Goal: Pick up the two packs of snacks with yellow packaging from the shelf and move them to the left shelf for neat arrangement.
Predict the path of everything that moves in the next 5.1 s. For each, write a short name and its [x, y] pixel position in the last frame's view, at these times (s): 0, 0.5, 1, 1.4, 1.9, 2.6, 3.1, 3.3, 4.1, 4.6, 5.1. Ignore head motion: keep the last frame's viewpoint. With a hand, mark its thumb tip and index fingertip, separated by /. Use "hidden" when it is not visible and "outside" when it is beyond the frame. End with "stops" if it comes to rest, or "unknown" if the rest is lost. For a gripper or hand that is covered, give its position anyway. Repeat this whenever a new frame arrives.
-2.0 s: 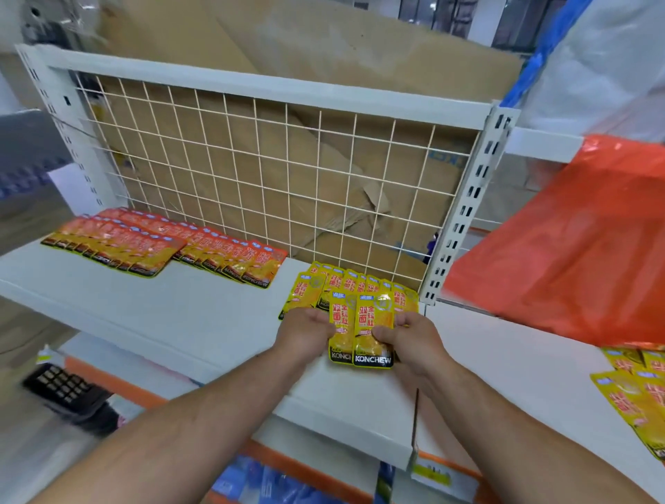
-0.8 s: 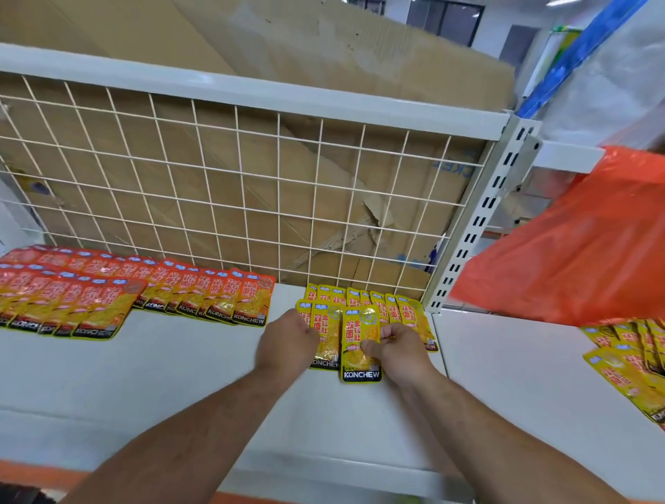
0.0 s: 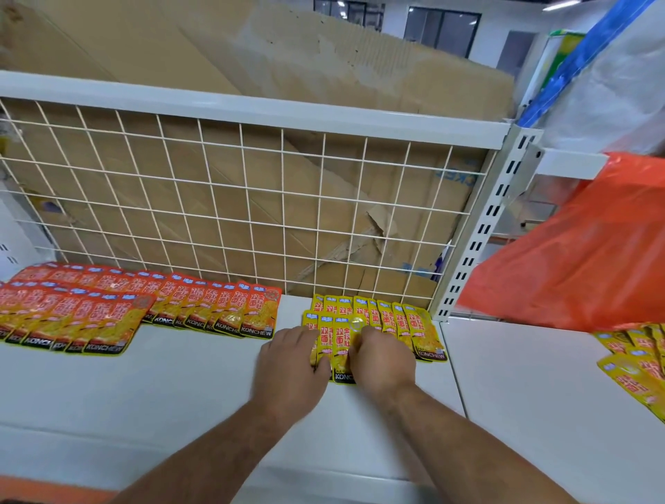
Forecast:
left hand: [323, 360]/[316, 337] [330, 365]/[325, 340] [367, 365]/[368, 329] [453, 409]/[450, 367] outside/[633, 452] outside outside outside outside outside outside
right hand: [359, 344]/[362, 342] [360, 341]/[363, 343] [389, 376]/[398, 344] [485, 424]/[502, 389] outside outside outside outside outside outside outside

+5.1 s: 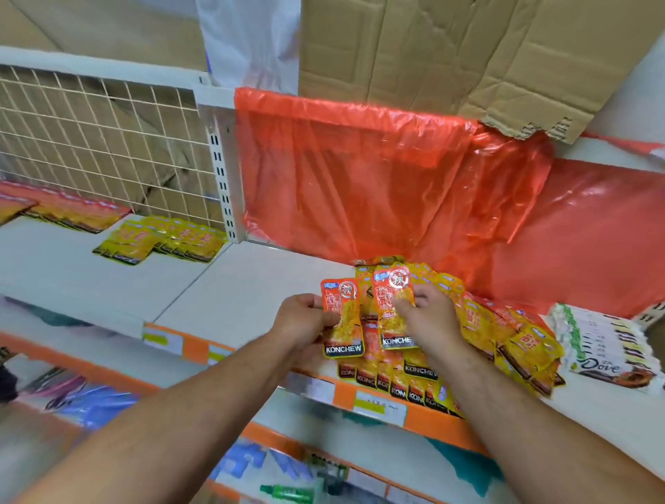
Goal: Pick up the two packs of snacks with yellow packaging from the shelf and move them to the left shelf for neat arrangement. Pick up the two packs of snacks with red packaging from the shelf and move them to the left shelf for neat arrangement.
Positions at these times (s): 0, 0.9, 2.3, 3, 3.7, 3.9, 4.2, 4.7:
red snack pack: [342, 317] [47, 319] [12, 221] [25, 221] [10, 216] stops
red snack pack: [395, 307] [77, 302] [32, 216] [26, 214] [31, 220] stops
left hand: [335, 321]/[329, 315] [11, 330]/[15, 319] outside [7, 206]/[5, 203] outside outside outside/[1, 194] [28, 217]/[56, 205]
right hand: [385, 299]/[395, 293] [75, 301]/[75, 292] [31, 214]/[35, 207] [24, 212]/[25, 204] [28, 205]/[36, 212] [28, 205]/[41, 210] [23, 204]/[36, 207] [40, 223]/[78, 217]

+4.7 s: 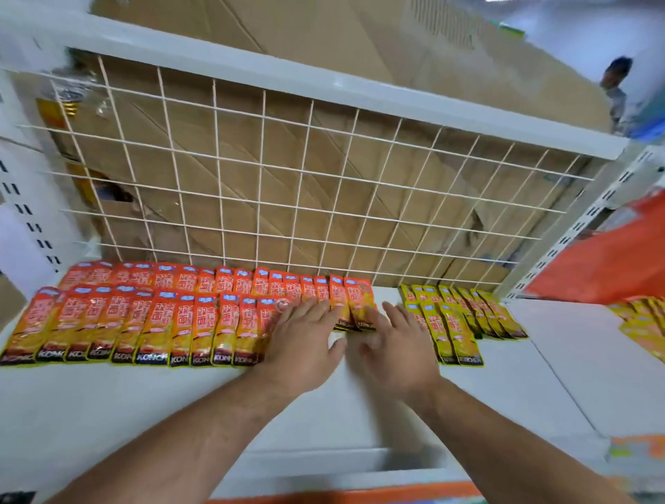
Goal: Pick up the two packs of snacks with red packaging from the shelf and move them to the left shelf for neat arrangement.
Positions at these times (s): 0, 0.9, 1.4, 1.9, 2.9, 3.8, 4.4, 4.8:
yellow snack pack: hidden outside outside outside outside outside [648, 379] [593, 386]
yellow snack pack: hidden outside outside outside outside outside outside [635, 387]
left hand: [347, 338]/[341, 305] [626, 431]/[603, 382] outside outside outside/[648, 358] outside [634, 397]/[639, 391] [582, 402]/[580, 397]
right hand: [362, 343]/[369, 316] [651, 446]/[640, 402] outside outside outside outside outside [631, 391]/[657, 399]

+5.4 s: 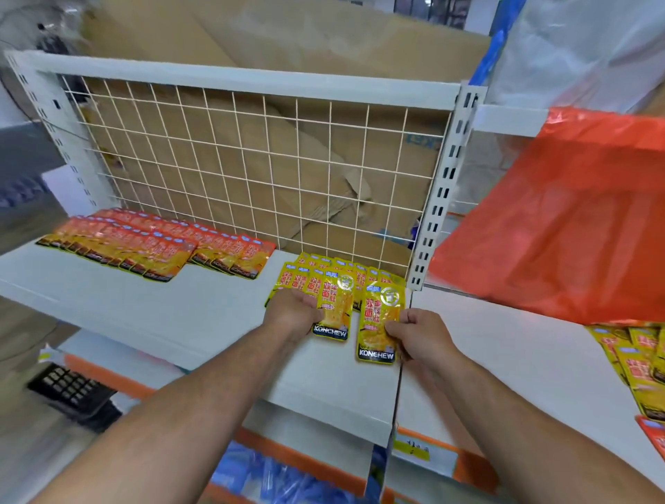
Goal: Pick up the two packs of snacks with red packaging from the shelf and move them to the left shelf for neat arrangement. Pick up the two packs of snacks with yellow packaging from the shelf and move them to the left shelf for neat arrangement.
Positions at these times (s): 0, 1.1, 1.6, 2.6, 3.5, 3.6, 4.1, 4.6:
yellow snack pack: [335, 306] [330, 298] [321, 296] stops
yellow snack pack: [379, 323] [360, 314] [344, 301] stops
left hand: [325, 315]/[316, 308] [314, 298]/[308, 296] [308, 280]/[302, 285] [313, 279]/[309, 278] [420, 371]/[431, 335] [445, 389]/[456, 348] outside/[638, 457] outside
right hand: [387, 328]/[406, 331] [369, 322]/[382, 322] [353, 306]/[363, 306] [365, 300]/[367, 304] [438, 399]/[477, 386] [471, 419]/[509, 402] outside outside

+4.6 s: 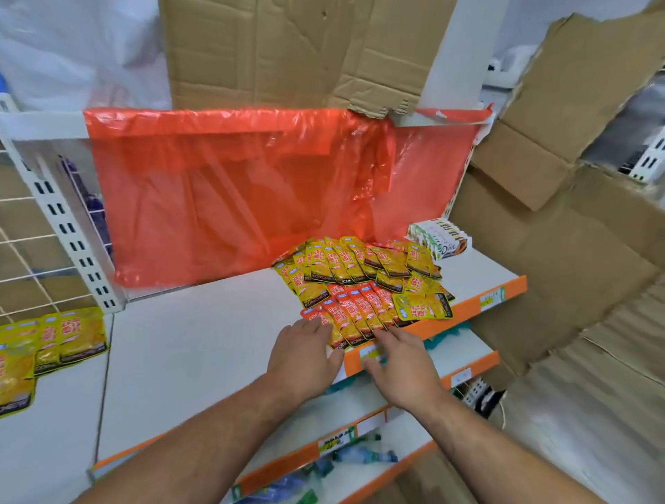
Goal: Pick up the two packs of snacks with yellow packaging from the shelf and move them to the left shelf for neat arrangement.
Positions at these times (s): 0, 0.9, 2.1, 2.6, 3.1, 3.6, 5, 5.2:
red snack pack: [323, 324] [304, 332] [293, 331] [273, 327] [55, 430] outside outside outside
red snack pack: [343, 321] [322, 322] [317, 317] [296, 320] [125, 394] outside outside outside
left hand: [341, 345]/[331, 329] [309, 344]/[295, 314] [295, 346]/[287, 342] [273, 349]/[270, 342] [51, 456]/[26, 468] outside outside outside
right hand: [364, 353]/[375, 325] [327, 331]/[317, 323] [306, 339]/[333, 313] [301, 328]/[308, 326] [132, 412]/[137, 413] outside outside outside

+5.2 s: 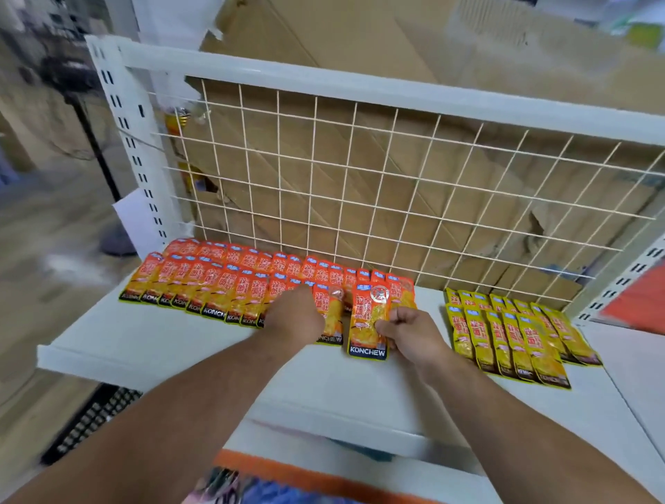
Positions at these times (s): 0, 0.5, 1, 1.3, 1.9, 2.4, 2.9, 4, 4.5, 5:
red snack pack: [369, 321] [353, 318] [347, 318] [347, 319] [338, 317] [338, 317] hidden hidden hidden hidden
left hand: [312, 315]/[306, 306] [309, 296]/[299, 280] [307, 298]/[298, 279] [317, 303]/[310, 281] [411, 335]/[409, 302] [572, 413]/[566, 366] outside outside outside outside
right hand: [378, 328]/[391, 331] [358, 324]/[373, 323] [355, 314]/[360, 325] [355, 313]/[364, 320] [431, 349]/[443, 334] [606, 442]/[625, 404] outside outside outside outside

